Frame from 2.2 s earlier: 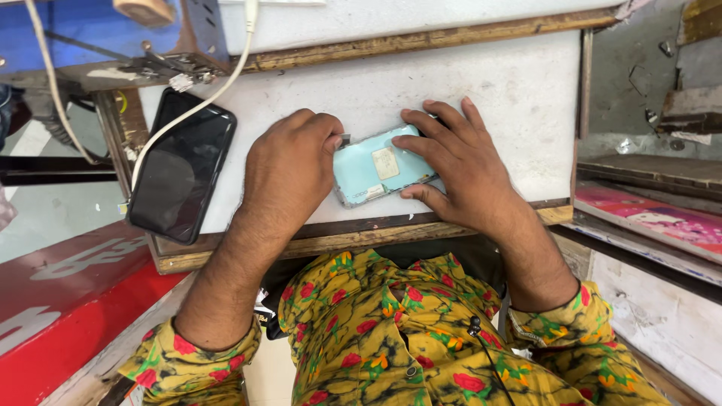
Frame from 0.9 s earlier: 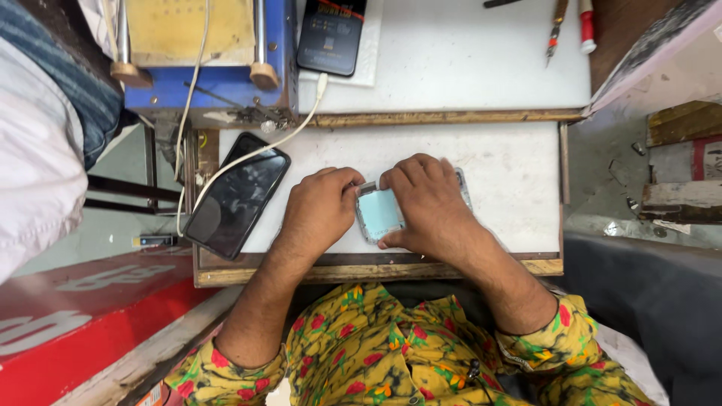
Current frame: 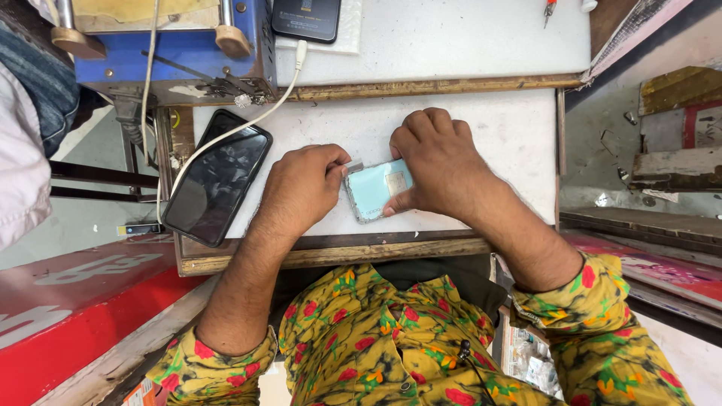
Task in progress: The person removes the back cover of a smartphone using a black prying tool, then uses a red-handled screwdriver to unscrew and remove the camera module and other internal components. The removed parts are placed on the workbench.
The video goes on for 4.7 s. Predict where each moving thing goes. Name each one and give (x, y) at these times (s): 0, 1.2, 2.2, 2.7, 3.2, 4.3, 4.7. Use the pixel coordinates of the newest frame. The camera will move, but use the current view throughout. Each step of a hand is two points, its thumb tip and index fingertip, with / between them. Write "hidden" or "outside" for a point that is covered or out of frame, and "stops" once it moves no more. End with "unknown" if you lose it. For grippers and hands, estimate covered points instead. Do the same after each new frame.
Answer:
small metal blade: (353, 169) (312, 126) hidden hidden hidden hidden hidden
flat black prying tool: hidden hidden hidden hidden outside (341, 146) (336, 152)
left hand: (344, 170)/(344, 163) (301, 134)/(293, 126) unknown
right hand: (394, 221)/(401, 155) (393, 200)/(412, 156) (386, 194)/(399, 158) (397, 220)/(385, 157) (405, 222)/(395, 151) (402, 216)/(397, 152) (401, 214)/(397, 149)

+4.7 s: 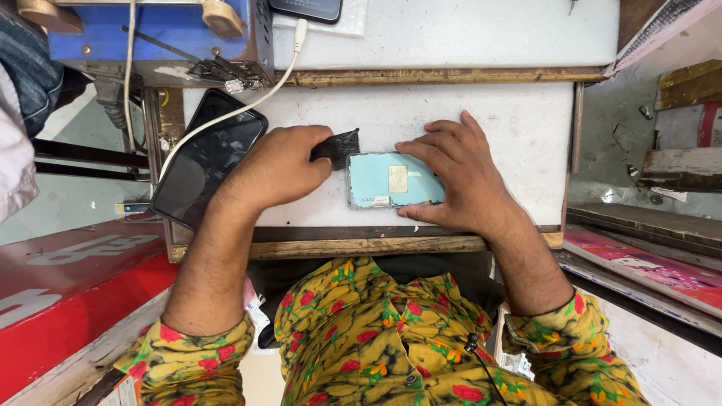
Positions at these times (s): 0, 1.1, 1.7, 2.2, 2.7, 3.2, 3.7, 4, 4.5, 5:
light blue smartphone: (406, 179) (404, 182) (403, 183) (402, 183) (404, 180) (408, 150) stops
phone back cover, light blue with grey inside: (406, 179) (404, 182) (403, 183) (402, 183) (404, 180) (408, 150) stops
flat black prying tool: (337, 148) (327, 157) (330, 171) (332, 172) (330, 180) (334, 142) (342, 159) (340, 153) (339, 164) (342, 161)
left hand: (328, 164)/(330, 152) (332, 171)/(323, 169) (334, 183)/(324, 172) (333, 188)/(326, 188) (334, 193)/(323, 196) (336, 155)/(324, 160) (343, 172)/(328, 168) (343, 168)/(325, 171) (346, 177)/(329, 183) (353, 177)/(333, 182)
right hand: (402, 215)/(401, 148) (403, 215)/(399, 154) (403, 216)/(401, 157) (402, 216)/(401, 156) (402, 214)/(403, 157) (403, 190)/(416, 142) (403, 190)/(419, 147) stops

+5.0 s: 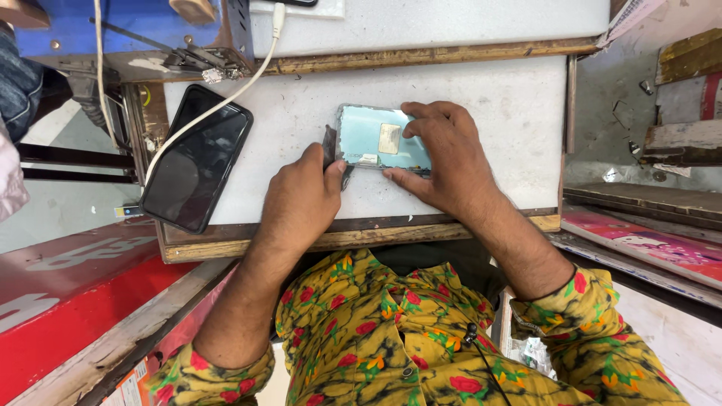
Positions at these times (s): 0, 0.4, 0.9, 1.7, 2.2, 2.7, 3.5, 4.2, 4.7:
light blue smartphone: (397, 139) (397, 136) (397, 141) (396, 135) (394, 134) (393, 134) (389, 134) (369, 139) (449, 143)
phone back cover, light blue with grey inside: (397, 139) (397, 136) (397, 141) (396, 135) (394, 134) (393, 134) (389, 134) (375, 138) (447, 151)
flat black prying tool: (332, 149) (334, 148) (352, 170) (361, 169) (360, 168) (368, 171) (396, 182) (339, 165) (429, 156)
left hand: (344, 165)/(325, 171) (347, 162)/(326, 169) (356, 171)/(334, 173) (359, 165)/(354, 176) (360, 170)/(356, 183) (372, 167)/(365, 182) (396, 177)/(387, 192) (365, 162)/(356, 165) (421, 171)/(412, 152)
right hand: (392, 174)/(409, 134) (390, 174)/(409, 133) (392, 179)/(409, 132) (432, 181)/(437, 127) (428, 181)/(436, 132) (426, 180)/(438, 136) (421, 182)/(435, 135) (411, 208)/(413, 160) (415, 168)/(441, 139)

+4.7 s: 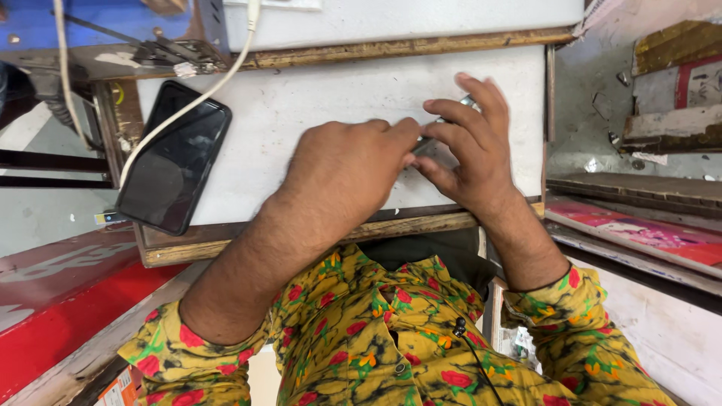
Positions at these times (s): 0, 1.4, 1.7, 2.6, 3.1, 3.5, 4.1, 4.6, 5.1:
light blue smartphone: (438, 131) (404, 150) (400, 151) (399, 147) (398, 138) (396, 141) (390, 138) stops
phone back cover, light blue with grey inside: (435, 140) (404, 157) (400, 158) (399, 156) (398, 147) (396, 149) (390, 139) stops
flat black prying tool: (417, 144) (366, 153) (336, 168) (334, 179) (332, 155) (334, 159) (325, 136) (318, 154) (325, 145)
left hand: (410, 159)/(400, 141) (359, 163)/(346, 160) (341, 175)/(320, 174) (342, 185)/(321, 184) (342, 170)/(322, 166) (348, 165)/(329, 162) (333, 152)/(315, 141) (321, 161)/(314, 159) (329, 151)/(325, 146)
right hand: (405, 159)/(429, 128) (397, 159)/(431, 130) (395, 159)/(431, 128) (391, 160)/(429, 128) (393, 151)/(430, 116) (393, 151)/(432, 118) (393, 146)/(396, 103) (394, 138)/(396, 109) (398, 142)/(395, 114)

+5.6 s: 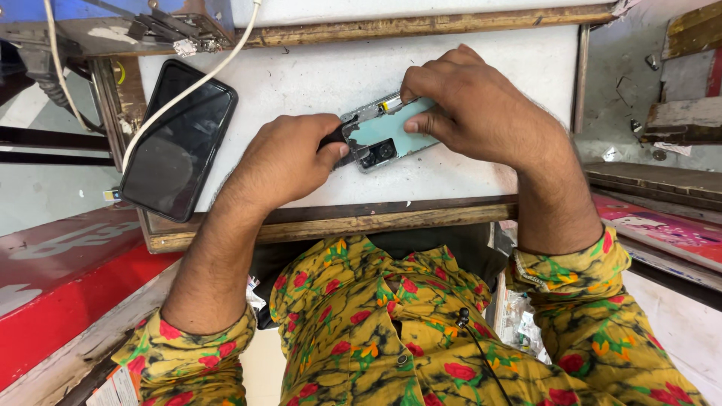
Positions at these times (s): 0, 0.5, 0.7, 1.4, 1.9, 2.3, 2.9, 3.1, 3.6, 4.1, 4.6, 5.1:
light blue smartphone: (400, 127) (402, 129) (401, 129) (399, 113) (404, 108) (404, 108) (406, 109) (408, 107) (409, 108) (410, 119) (397, 125) (401, 122)
phone back cover, light blue with grey inside: (403, 131) (406, 132) (406, 132) (397, 122) (424, 163) (421, 170) (413, 174) (414, 175) (449, 182) (477, 3) (391, 76) (437, 60)
flat black prying tool: (341, 140) (344, 161) (344, 164) (325, 120) (345, 152) hidden hidden hidden hidden hidden (288, 141) (318, 66)
left hand: (344, 150)/(336, 143) (351, 170)/(335, 167) (347, 172)/(333, 169) (360, 168)/(338, 121) (351, 177)/(350, 168) (320, 167)/(336, 149) (331, 135)/(359, 85) (373, 144)/(358, 60) (374, 142)/(360, 64) (363, 160)/(360, 97) (266, 162)/(277, 131) (299, 92)/(295, 61)
right hand: (411, 131)/(411, 102) (414, 135)/(413, 103) (413, 135)/(414, 104) (405, 124)/(414, 92) (443, 180)/(434, 165) (451, 195)/(434, 185) (438, 199)/(426, 191) (441, 199)/(429, 191) (487, 193)/(469, 193) (521, 35)/(492, 34) (421, 120)/(399, 99) (447, 84)/(430, 72)

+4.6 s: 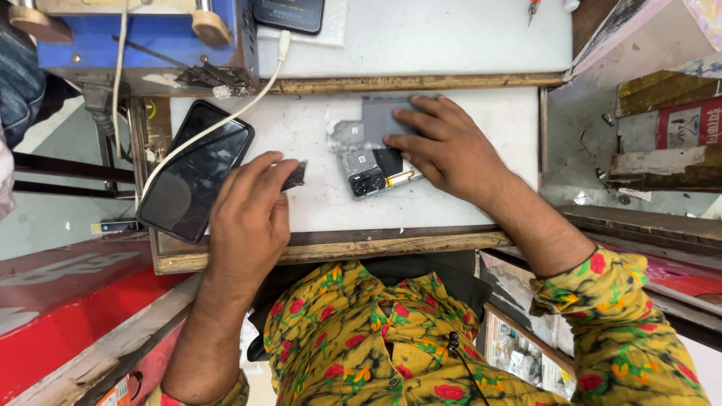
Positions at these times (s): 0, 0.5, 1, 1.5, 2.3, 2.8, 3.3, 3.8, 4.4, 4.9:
light blue smartphone: (391, 164) (395, 161) (401, 167) (396, 176) (390, 178) stops
phone back cover, light blue with grey inside: (389, 122) (427, 111) (427, 111) (427, 111) (427, 111) (427, 111) (427, 111) (422, 111) (397, 112) (396, 113)
flat black prying tool: (294, 175) (325, 112) (358, 56) outside outside outside outside hidden hidden hidden
red-handled screwdriver: (571, 3) (571, 3) (571, 3) (571, 3) outside outside (390, 193) (313, 150) (296, 170) (329, 124)
left hand: (277, 191)/(290, 164) (313, 133)/(312, 108) unknown
right hand: (412, 160)/(393, 141) (434, 130)/(420, 121) (415, 148)/(425, 131) (432, 127)/(433, 126) (542, 8)/outside outside (399, 229)/(418, 227) (418, 163)/(420, 130) (413, 161)/(404, 147) (416, 161)/(402, 149)

